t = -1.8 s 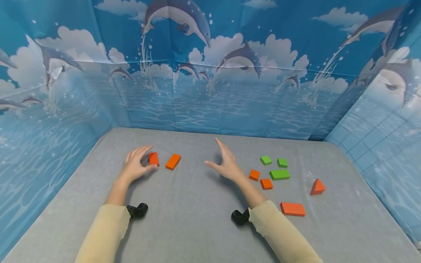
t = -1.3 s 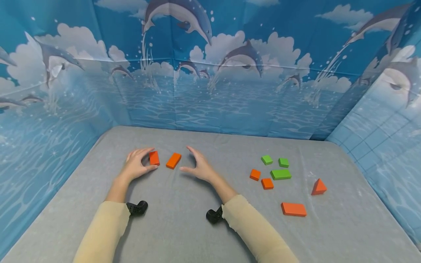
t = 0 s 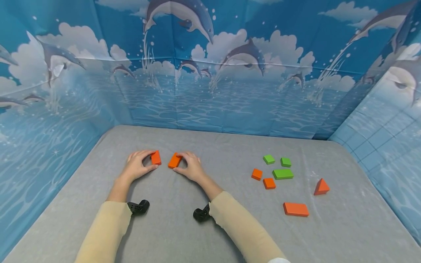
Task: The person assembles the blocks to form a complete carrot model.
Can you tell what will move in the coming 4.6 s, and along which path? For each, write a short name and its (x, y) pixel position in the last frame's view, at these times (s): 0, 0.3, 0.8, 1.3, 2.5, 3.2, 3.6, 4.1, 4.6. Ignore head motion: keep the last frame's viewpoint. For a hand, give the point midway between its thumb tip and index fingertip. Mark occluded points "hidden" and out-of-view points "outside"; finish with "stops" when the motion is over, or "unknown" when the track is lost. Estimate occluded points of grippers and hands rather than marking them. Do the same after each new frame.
orange rectangular block: (175, 161) (187, 160) (217, 168) (229, 170) stops
coral rectangular block: (156, 158) (156, 158) (156, 158) (156, 158) (202, 161) (220, 170) stops
left hand: (163, 158) (163, 159) (162, 158) (162, 158) (209, 162) (228, 170) (229, 171) (229, 171) (197, 158)
right hand: (181, 161) (194, 161) (224, 170) (237, 171) stops

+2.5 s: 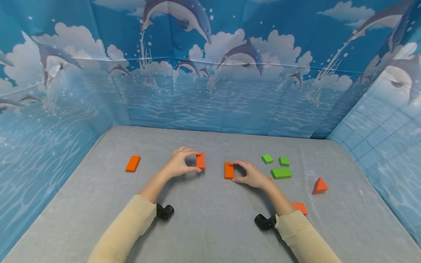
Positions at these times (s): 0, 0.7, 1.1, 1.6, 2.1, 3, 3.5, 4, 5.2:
coral rectangular block: (201, 161) (219, 170) stops
orange rectangular block: (133, 164) (133, 164) (133, 164) (133, 164) (133, 164) (133, 164) (134, 164) (156, 157) (211, 168)
left hand: (207, 162) (226, 170) (227, 171) (227, 171) (196, 158) (141, 163) (141, 164) (164, 156) (219, 169)

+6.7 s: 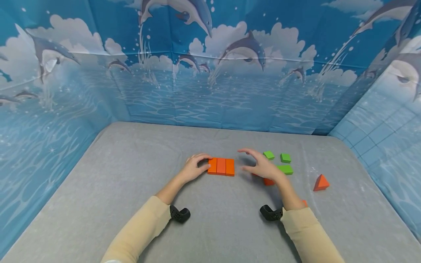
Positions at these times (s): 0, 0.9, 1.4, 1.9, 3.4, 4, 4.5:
small orange square block: hidden (257, 171) (250, 169) (222, 176) (216, 178) stops
right hand: (246, 160) (265, 171) (257, 170) (230, 176) (224, 178) (252, 172) (275, 180)

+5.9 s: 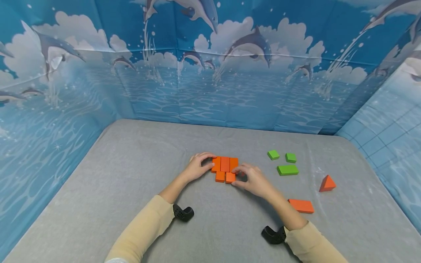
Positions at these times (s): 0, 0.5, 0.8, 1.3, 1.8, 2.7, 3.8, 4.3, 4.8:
coral rectangular block: (301, 206) (301, 206) (301, 206) (301, 206) (301, 206) (301, 206) (252, 191) (229, 188) (226, 187)
right hand: (238, 179) (238, 178) (237, 178) (239, 177) (283, 183) (312, 205) (264, 193) (240, 189) (236, 188)

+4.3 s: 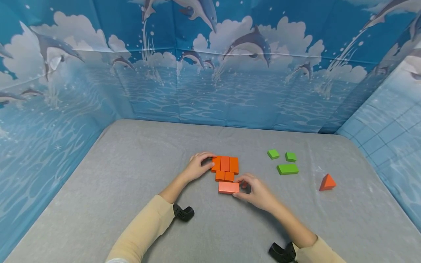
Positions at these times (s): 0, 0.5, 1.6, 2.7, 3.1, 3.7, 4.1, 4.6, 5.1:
coral triangular block: (328, 183) (328, 183) (328, 183) (328, 183) (328, 183) (326, 182) (313, 177) (265, 174) (228, 189)
right hand: (240, 189) (236, 187) (244, 181) (342, 191) (336, 184) (335, 182) (322, 179) (275, 176) (236, 190)

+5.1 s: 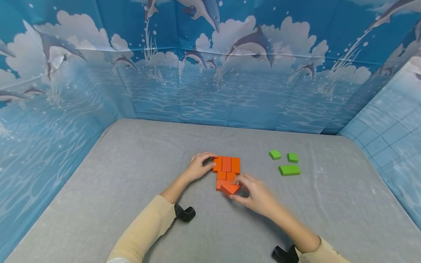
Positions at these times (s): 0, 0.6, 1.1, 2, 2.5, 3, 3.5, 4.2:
long green rectangular block: (289, 170) (289, 170) (289, 170) (289, 170) (290, 170) (276, 163) (239, 151) (226, 151)
right hand: (238, 191) (232, 194) (232, 194) (295, 168) (302, 170) (288, 162) (251, 151) (239, 151)

